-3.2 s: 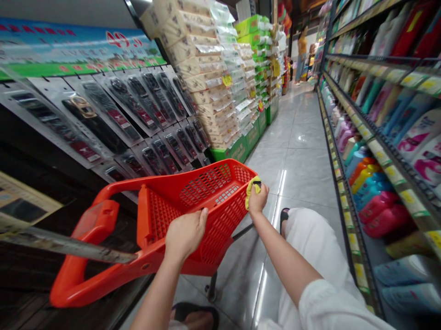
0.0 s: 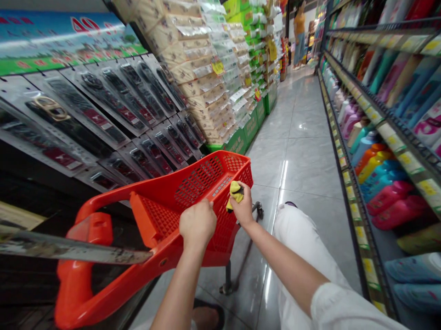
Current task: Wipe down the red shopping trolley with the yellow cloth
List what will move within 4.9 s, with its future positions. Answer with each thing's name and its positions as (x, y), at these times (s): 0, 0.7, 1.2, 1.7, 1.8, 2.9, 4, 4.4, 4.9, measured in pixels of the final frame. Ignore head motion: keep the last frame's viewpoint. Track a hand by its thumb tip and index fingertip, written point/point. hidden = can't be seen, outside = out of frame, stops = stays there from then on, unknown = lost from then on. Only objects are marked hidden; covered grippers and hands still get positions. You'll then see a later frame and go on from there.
yellow cloth: hidden (232, 211) (221, 231) (212, 235) (219, 239) (227, 247) (230, 230) (214, 232) (222, 228)

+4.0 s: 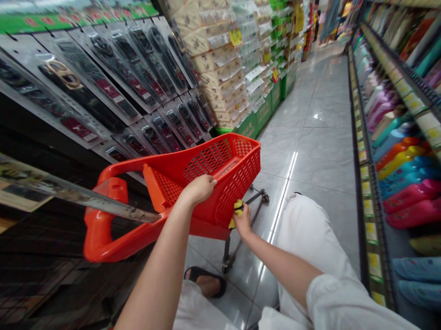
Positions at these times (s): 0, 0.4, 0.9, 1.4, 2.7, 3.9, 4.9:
yellow cloth: (236, 212) (221, 211) (229, 209) (240, 201) (255, 162) (244, 160) (245, 160)
left hand: (216, 181)/(215, 191) (215, 182)/(214, 191) (215, 180)/(214, 190) (216, 180)/(215, 189) (215, 178)/(215, 187) (217, 180)/(217, 189) (215, 174)/(218, 181)
right hand: (236, 214)/(239, 204) (219, 219)/(221, 206) (230, 209)/(230, 200) (240, 199)/(241, 193) (256, 160)/(259, 152) (249, 165)/(242, 155) (246, 172)/(239, 160)

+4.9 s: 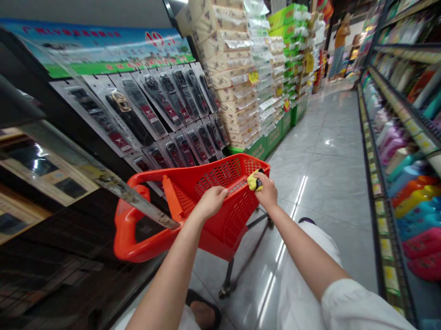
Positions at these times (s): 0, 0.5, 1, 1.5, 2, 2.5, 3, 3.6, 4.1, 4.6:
red shopping trolley: (212, 197) (213, 204) (194, 228) (188, 244) (184, 252) (182, 253) (179, 255) (176, 254) (175, 251) (178, 249)
yellow cloth: (254, 181) (237, 195) (193, 232) (184, 239) (182, 251) (187, 257) (187, 246) (207, 240) (204, 234) (244, 205)
left hand: (226, 191)/(228, 198) (154, 216)/(167, 213) (45, 178)/(124, 191) (45, 181)/(119, 201) (48, 182)/(118, 203) (56, 178)/(122, 199) (52, 180)/(122, 202) (52, 179)/(119, 202) (48, 183)/(117, 204) (50, 180)/(113, 204)
right hand: (255, 191)/(249, 179) (245, 204)/(235, 190) (211, 234)/(194, 218) (194, 245)/(179, 231) (193, 259)/(176, 243) (203, 260)/(188, 238) (194, 251)/(184, 240) (212, 239)/(205, 225) (214, 236)/(199, 226) (247, 206)/(240, 196)

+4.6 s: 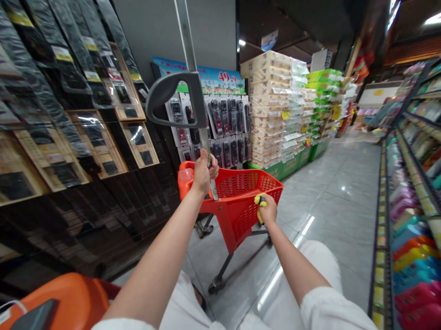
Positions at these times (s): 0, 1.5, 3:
yellow cloth: (260, 205) (238, 224) (235, 231)
right hand: (262, 207)/(259, 197) (244, 229)/(238, 217) (236, 240)/(229, 232)

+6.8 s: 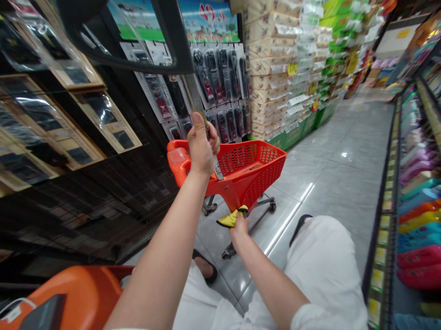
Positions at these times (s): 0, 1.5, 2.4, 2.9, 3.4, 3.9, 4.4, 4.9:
red shopping trolley: (236, 172) (232, 180) (231, 181) (229, 182) (228, 183) (222, 183) stops
yellow cloth: (233, 217) (236, 189) (217, 193) (213, 180) (202, 154) (173, 106) (150, 42) outside
left hand: (193, 107)/(212, 137) (186, 112)/(208, 140) (184, 111)/(206, 141) (185, 112)/(212, 129) (159, 114)/(203, 128) (206, 175)/(209, 166) (209, 165)/(213, 163) (212, 165)/(214, 161)
right hand: (234, 208)/(236, 207) (236, 183)/(229, 176) (217, 204)/(204, 192) (216, 184)/(206, 173) (202, 165)/(190, 155) (181, 118)/(166, 102) (162, 62)/(134, 29) (63, 36)/(23, 20)

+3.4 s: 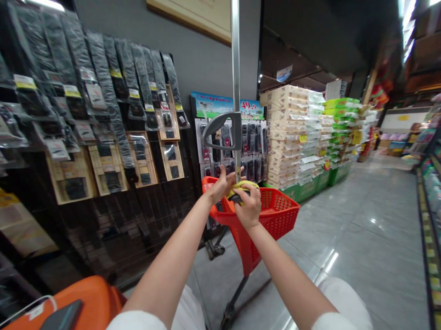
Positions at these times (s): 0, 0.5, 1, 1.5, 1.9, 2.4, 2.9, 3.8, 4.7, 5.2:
yellow cloth: (240, 191) (233, 162) (235, 137) (210, 125) (237, 142) (240, 194) (250, 215) (271, 224) (293, 222) (291, 212)
left hand: (225, 164)/(245, 174) (241, 206)/(243, 200) (243, 200)/(244, 199) (244, 200)/(245, 197) (244, 200)/(246, 198) (224, 183)/(245, 201) unknown
right hand: (239, 199)/(232, 190) (236, 168)/(231, 159) (237, 144)/(230, 133) (209, 138)/(200, 133) (238, 149)/(229, 146) (243, 197)/(235, 189) (253, 218)/(246, 210) (273, 220)/(272, 211) (294, 212)/(291, 206) (291, 212)/(288, 204)

